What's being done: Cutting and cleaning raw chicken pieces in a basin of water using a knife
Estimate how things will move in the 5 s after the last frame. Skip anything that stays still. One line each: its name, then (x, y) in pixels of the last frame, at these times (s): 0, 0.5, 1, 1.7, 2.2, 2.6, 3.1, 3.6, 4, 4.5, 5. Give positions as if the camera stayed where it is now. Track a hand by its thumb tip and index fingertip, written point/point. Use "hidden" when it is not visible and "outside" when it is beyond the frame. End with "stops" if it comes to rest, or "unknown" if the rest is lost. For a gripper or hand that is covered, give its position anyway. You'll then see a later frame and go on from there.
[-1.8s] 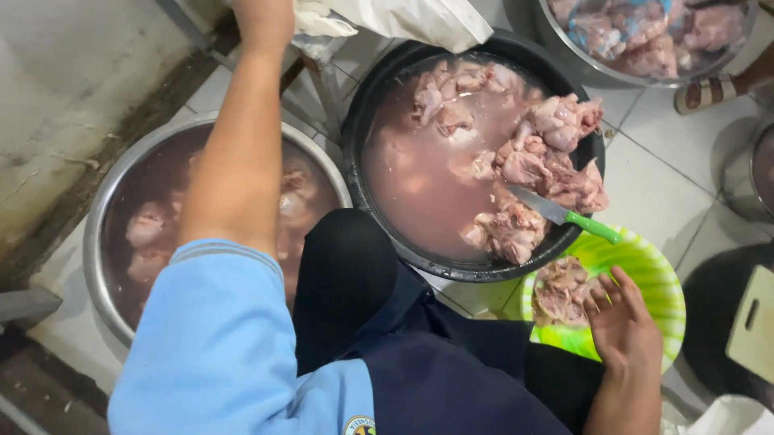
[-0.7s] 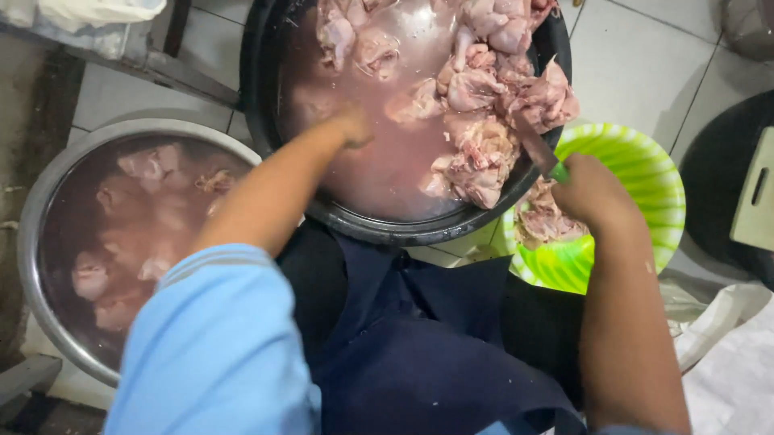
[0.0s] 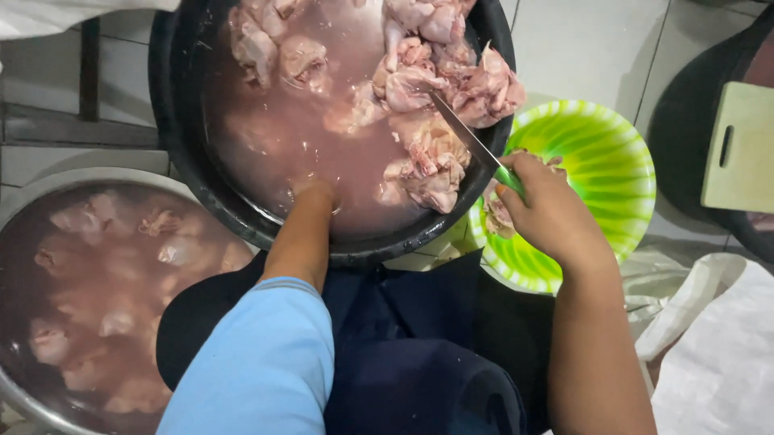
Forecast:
green-handled knife: (486, 158) (498, 163) (510, 163) (508, 163) (500, 166) (498, 163) (520, 167) (519, 158) (494, 159) (466, 204) (459, 199)
large bony raw chicken piece: hidden (326, 171) (342, 163) (358, 43) (358, 43) (358, 43) (358, 43) (358, 43) (358, 43) hidden hidden
raw chicken leg piece: (356, 111) (356, 111) (356, 111) (356, 111) (353, 116) (350, 132) (390, 87) (404, 49) stops
left hand: (346, 189)/(331, 170) (341, 174)/(326, 162) (320, 155)/(315, 142) (321, 64)/(318, 56) (364, 137)/(327, 109) (340, 118)/(355, 124) (383, 75)/(387, 67) (351, 109)/(345, 102) (379, 138)/(382, 128) (70, 278)/(79, 274) (203, 341)/(216, 333)
right hand: (501, 189)/(496, 164) (509, 190)/(504, 161) (524, 194)/(517, 162) (519, 191)/(514, 167) (512, 190)/(504, 166) (510, 189)/(506, 169) (523, 186)/(532, 174) (526, 179)/(531, 172) (506, 174)/(512, 167) (492, 198)/(501, 195) (489, 188)/(495, 187)

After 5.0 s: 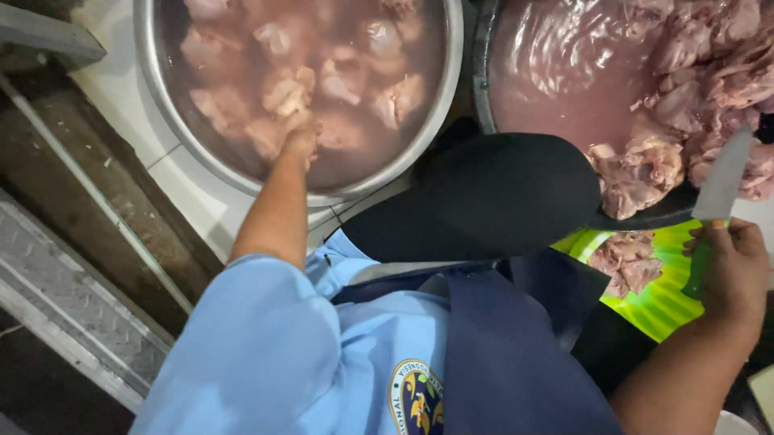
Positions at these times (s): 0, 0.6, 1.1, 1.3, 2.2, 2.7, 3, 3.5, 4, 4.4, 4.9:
green-handled knife: (714, 208) (665, 197) (667, 192) (671, 184) (707, 168) (745, 167) (767, 185) (742, 162) (716, 165) (703, 164) (700, 170)
pink raw chicken piece: (340, 130) (349, 115) (357, 115) (354, 110) (351, 116) stops
left hand: (315, 118)/(325, 123) (331, 113)/(317, 126) (360, 115)/(362, 118) (354, 113)/(348, 118) (397, 83)/(388, 65) outside (736, 192)/(752, 182) (664, 243)/(655, 218) (670, 227)/(655, 198) (676, 230)/(657, 193) (651, 217)/(648, 187)
right hand: (713, 223)/(716, 226) (668, 208)/(665, 214) (667, 204)/(666, 209) (672, 196)/(672, 201) (703, 194)/(706, 199) (735, 190)/(742, 185) (758, 202)/(758, 195) (739, 182)/(732, 172) (711, 184)/(710, 174) (705, 180)/(699, 172) (701, 188)/(694, 178)

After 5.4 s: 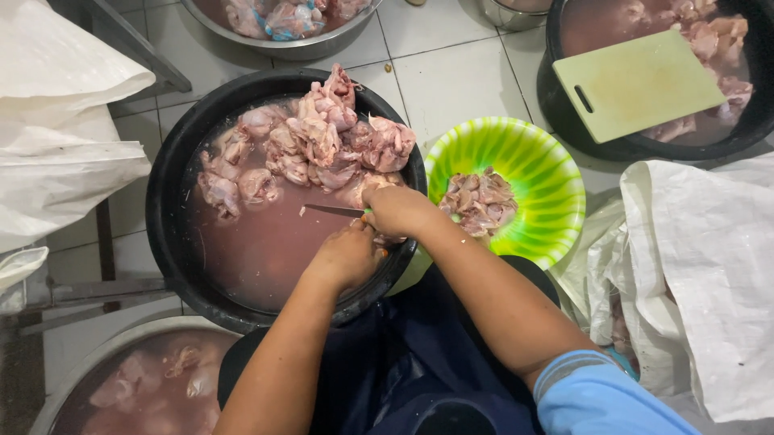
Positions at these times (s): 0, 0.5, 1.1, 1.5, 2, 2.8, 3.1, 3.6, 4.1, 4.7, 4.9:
green-handled knife: (357, 213) (358, 212) (357, 206) (338, 198) (305, 216) (324, 211) (333, 193) (341, 190) (348, 188) (367, 202) (339, 199)
left hand: (384, 251)/(370, 235) (384, 250)/(372, 235) (374, 228)/(363, 235) (349, 204)/(347, 220) (182, 351)/(189, 337) (266, 430)/outside (266, 411)/(255, 424) (279, 395)/(253, 417) outside outside outside
right hand: (367, 216)/(370, 206) (368, 216)/(370, 210) (365, 212)/(371, 204) (353, 207)/(361, 198) (336, 227)/(282, 207) (324, 224)/(330, 228) (330, 209)/(320, 203) (348, 190)/(352, 186) (348, 201)/(350, 200) (341, 212)/(324, 207) (338, 218)/(322, 210)

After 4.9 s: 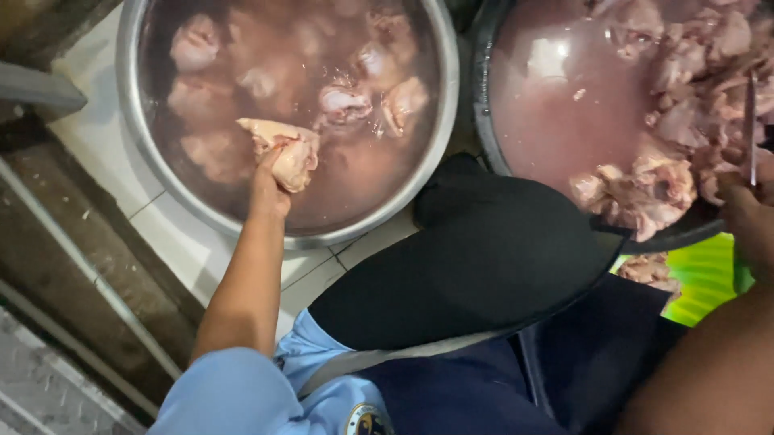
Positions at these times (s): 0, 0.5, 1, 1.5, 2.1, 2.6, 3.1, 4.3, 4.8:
green-handled knife: (752, 172) (767, 180) outside outside (739, 146) (727, 137) (716, 130) outside outside
green plastic colander with chicken scraps: (683, 275) (683, 275) (683, 275) (683, 275) (662, 311) (657, 306) (644, 301) (706, 326) (706, 326)
yellowish raw chicken piece: (287, 151) (352, 129) hidden hidden hidden hidden hidden hidden hidden
left hand: (282, 146)/(286, 143) (371, 144)/(345, 111) (588, 81)/(596, 49) outside (766, 137)/(769, 124) (766, 129)/(758, 103) (752, 113)/(760, 95) outside/(770, 129) outside
right hand: (712, 176)/(710, 149) (771, 198)/(769, 178) (773, 212)/outside (748, 187)/outside (636, 381)/(662, 404) (614, 360)/(602, 361) (584, 338)/(560, 339) outside outside

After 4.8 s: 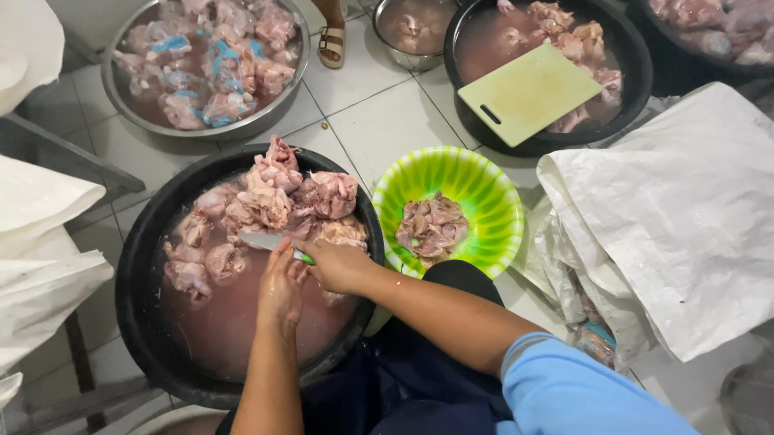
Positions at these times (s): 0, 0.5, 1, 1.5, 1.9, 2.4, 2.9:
green-handled knife: (291, 249) (306, 252) (316, 236) (333, 248) (335, 242) (325, 230) (349, 215)
left hand: (292, 251)/(289, 239) (300, 254)/(301, 239) (283, 254)/(287, 239) (282, 253)/(287, 238) (279, 252)/(283, 238) (276, 263)/(270, 255) (337, 315)/(313, 308)
right hand: (310, 271)/(298, 247) (315, 267)/(310, 248) (329, 245)/(325, 237) (339, 252)/(344, 250) (339, 252)/(345, 250) (335, 243)/(341, 230) (369, 225)/(358, 226)

